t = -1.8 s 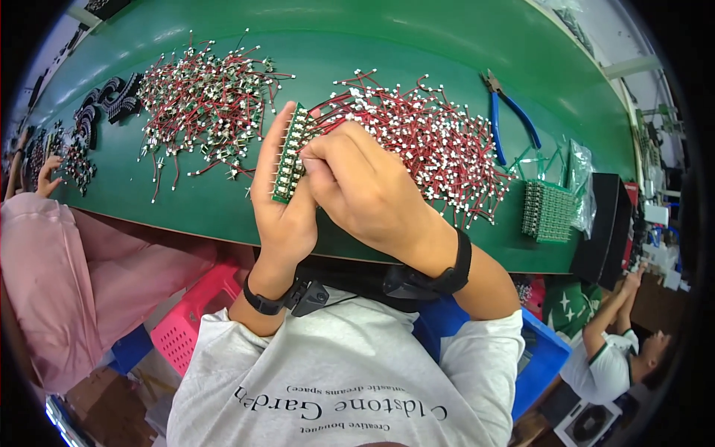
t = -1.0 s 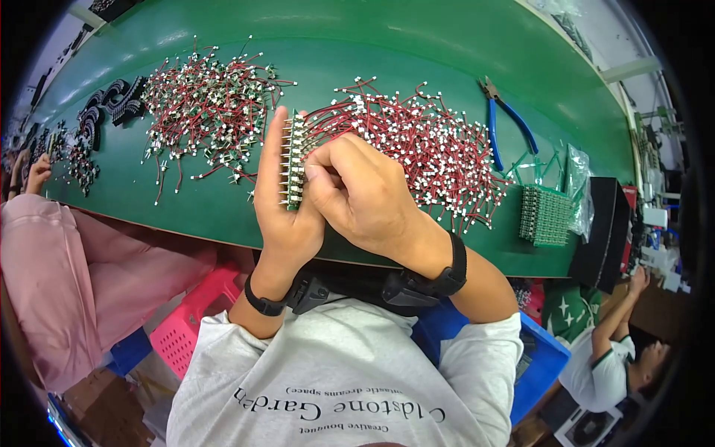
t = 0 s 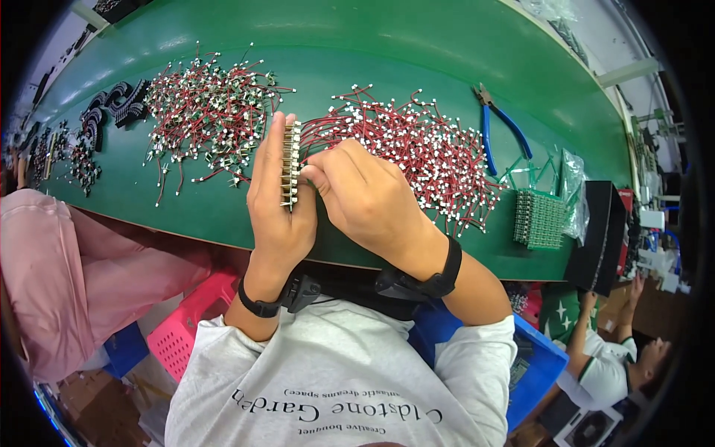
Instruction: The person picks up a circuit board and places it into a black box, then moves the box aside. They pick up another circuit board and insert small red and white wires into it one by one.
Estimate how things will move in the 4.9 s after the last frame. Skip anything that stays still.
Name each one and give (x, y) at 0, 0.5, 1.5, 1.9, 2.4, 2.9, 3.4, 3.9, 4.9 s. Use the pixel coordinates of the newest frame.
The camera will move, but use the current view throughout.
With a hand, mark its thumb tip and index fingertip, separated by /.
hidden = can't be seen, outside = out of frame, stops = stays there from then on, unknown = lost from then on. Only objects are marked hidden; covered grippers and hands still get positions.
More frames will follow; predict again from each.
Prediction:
green circuit board panel: (290, 167) (262, 159) (245, 167) (269, 154) (269, 148) (271, 151) (267, 158) (257, 150) (289, 154)
red wire with white connector: hidden hidden hidden hidden hidden (348, 128) (324, 148) (320, 141) (320, 135)
left hand: (304, 171)/(280, 115) (276, 168)/(253, 115) (249, 169)/(230, 116) (277, 173)/(252, 116) (279, 165)/(258, 104) (278, 159)/(264, 107) (272, 164)/(251, 107) (264, 158)/(241, 99) (299, 165)/(281, 101)
right hand: (315, 173)/(321, 168) (312, 154)/(330, 150) (354, 109)/(353, 91) (391, 105)/(377, 94) (384, 113)/(371, 94) (351, 133)/(348, 120) (330, 155)/(324, 137) (328, 147)/(332, 135) (319, 154)/(325, 142)

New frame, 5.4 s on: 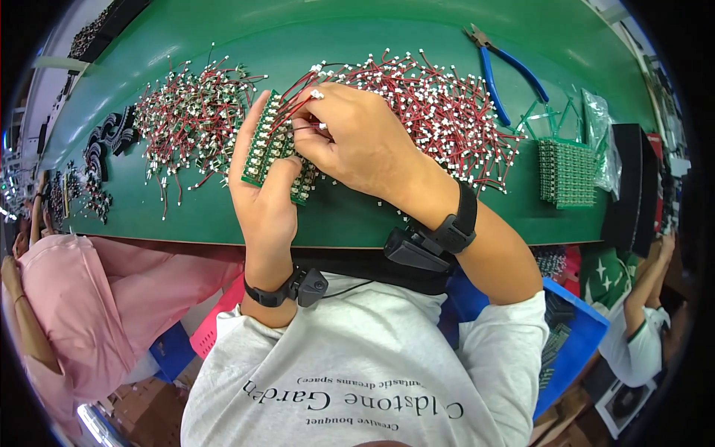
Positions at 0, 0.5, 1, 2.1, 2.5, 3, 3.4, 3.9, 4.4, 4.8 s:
green circuit board panel: (277, 148) (279, 145) (281, 145) (219, 146) (233, 145) (229, 147) (256, 149) (270, 145) stops
red wire with white connector: hidden hidden hidden (309, 102) (297, 106) (286, 133) (286, 135) (304, 136) (307, 138) (299, 140)
left hand: (293, 159)/(267, 95) (296, 156)/(275, 97) (289, 162)/(275, 102) (228, 151)/(201, 111) (241, 145)/(211, 103) (246, 158)/(204, 106) (273, 159)/(240, 98) (290, 157)/(263, 94) (294, 159)/(272, 99) (291, 161)/(269, 100)
right hand: (305, 130)/(306, 118) (307, 133)/(304, 119) (307, 126)/(303, 119) (328, 99)/(312, 92) (314, 107)/(300, 101) (298, 138)/(289, 129) (288, 142)/(288, 133) (298, 140)/(305, 137) (303, 142)/(309, 138) (302, 142)/(309, 140)

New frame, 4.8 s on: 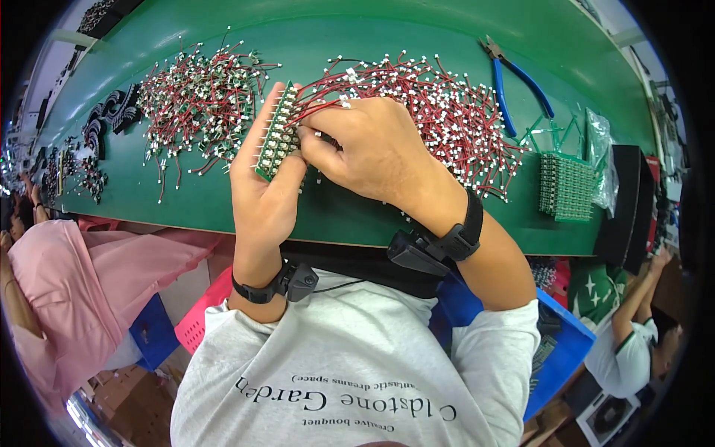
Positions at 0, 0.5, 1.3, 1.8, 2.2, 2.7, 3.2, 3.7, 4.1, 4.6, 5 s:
green circuit board panel: (281, 135) (297, 135) (291, 144) (286, 143) (272, 134) (259, 131) (281, 128) (288, 130) (289, 125) (291, 130) (242, 128)
red wire with white connector: (309, 131) (317, 141) (317, 145) (315, 147) (317, 126) (311, 141) (314, 144) (320, 134) (313, 148) (315, 135) hidden
left hand: (299, 152)/(283, 88) (308, 157)/(299, 91) (301, 164)/(291, 98) (297, 165)/(291, 99) (284, 148)/(267, 91) (271, 140)/(245, 89) (296, 145)/(281, 81) (305, 165)/(284, 81) (305, 163)/(284, 80) (299, 168)/(285, 81) (251, 153)/(240, 93)
right hand: (312, 134)/(319, 133) (315, 136)/(332, 139) (326, 133)/(329, 130) (326, 136)/(319, 132) (319, 119)/(321, 113) (301, 133)/(302, 127) (312, 140)/(321, 139) (313, 130)/(324, 140) (312, 134)/(324, 136) (319, 126)/(316, 125) (316, 116)/(312, 101)

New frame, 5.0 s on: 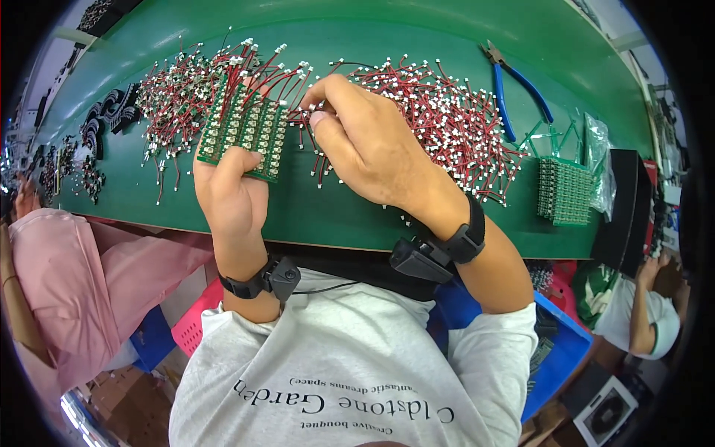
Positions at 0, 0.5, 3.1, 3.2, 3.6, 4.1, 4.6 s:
green circuit board panel: (242, 131) (265, 137) (218, 144) (218, 144) (242, 141) (258, 140) (265, 141)
red wire with white connector: hidden hidden (304, 137) (304, 136) (302, 120) (292, 126) (301, 130)
left hand: (252, 155)/(241, 95) (274, 169)/(260, 99) (226, 172)/(207, 122) (227, 172)/(208, 122) (249, 169)/(241, 101) (274, 168)/(256, 114) (287, 175)/(264, 118)
right hand: (318, 119)/(314, 104) (306, 128)/(314, 118) (319, 150)/(317, 139) (318, 148)/(317, 138) (316, 122)/(314, 109) (310, 132)/(308, 123) (307, 133)/(311, 121)

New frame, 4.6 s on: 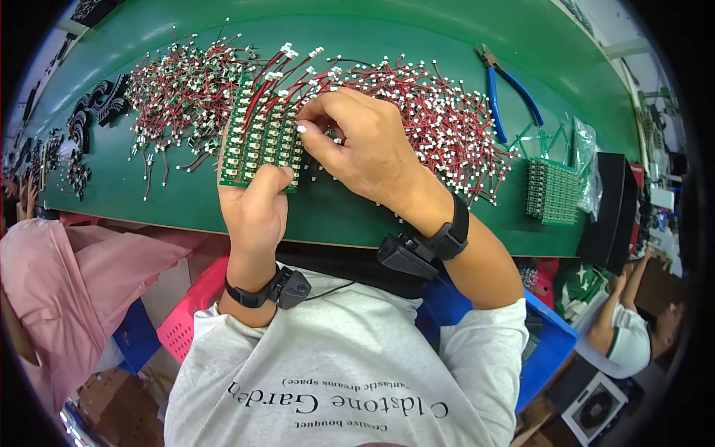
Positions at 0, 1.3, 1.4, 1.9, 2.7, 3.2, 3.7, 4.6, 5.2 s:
green circuit board panel: (261, 135) (268, 138) (264, 137) (276, 141) (228, 131) (244, 131) (255, 136) (257, 144) (206, 137)
red wire with white connector: (298, 125) (311, 132) (308, 131) (318, 115) hidden hidden hidden hidden hidden
left hand: (282, 171)/(261, 111) (289, 170)/(253, 100) (284, 168)/(247, 101) (294, 172)/(261, 95) (241, 152)/(228, 106) (261, 162)/(248, 117) (276, 169)/(246, 104) (280, 184)/(256, 116) (222, 165)/(206, 111)
right hand: (304, 129)/(309, 117) (305, 134)/(308, 123) (306, 131)/(309, 120) (319, 125)/(309, 112) (310, 130)/(287, 81) (303, 138)/(305, 128) (311, 133)/(311, 123) (322, 134)/(315, 131) (321, 175)/(314, 171)

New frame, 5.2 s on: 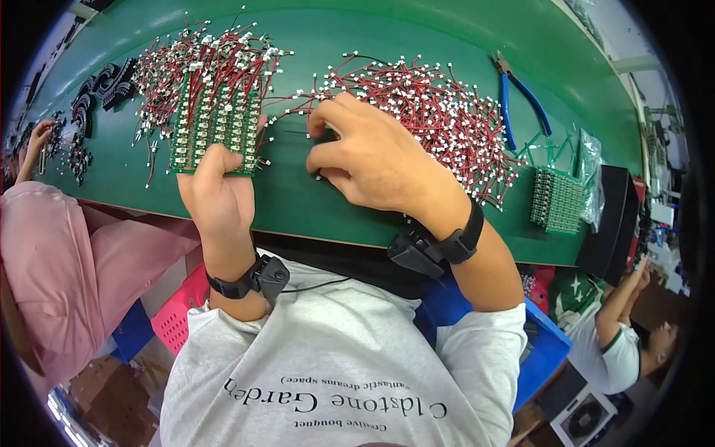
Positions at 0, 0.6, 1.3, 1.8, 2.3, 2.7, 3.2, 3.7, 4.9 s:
green circuit board panel: (216, 125) (243, 129) (269, 132) (269, 135) (215, 127) (227, 132) (248, 132) (267, 138) (282, 143)
red wire with white connector: (314, 162) (306, 129) (310, 126) (313, 134) hidden hidden hidden hidden hidden
red wire with white connector: hidden hidden hidden hidden hidden (312, 132) (292, 130) (302, 135) (324, 139)
left hand: (231, 154)/(217, 98) (264, 159)/(251, 105) (293, 173)/(277, 122) (294, 169)/(278, 113) (243, 149)/(218, 107) (251, 158)/(220, 98) (272, 160)/(253, 115) (293, 164)/(277, 130) (302, 171)/(285, 117)
right hand: (331, 170)/(324, 166) (319, 132)/(313, 124) (324, 134)/(327, 123) (326, 131)/(319, 120) (325, 147)/(321, 119) (327, 153)/(327, 148) (308, 140)/(301, 127) (308, 134)/(311, 121) (314, 137)/(314, 127)

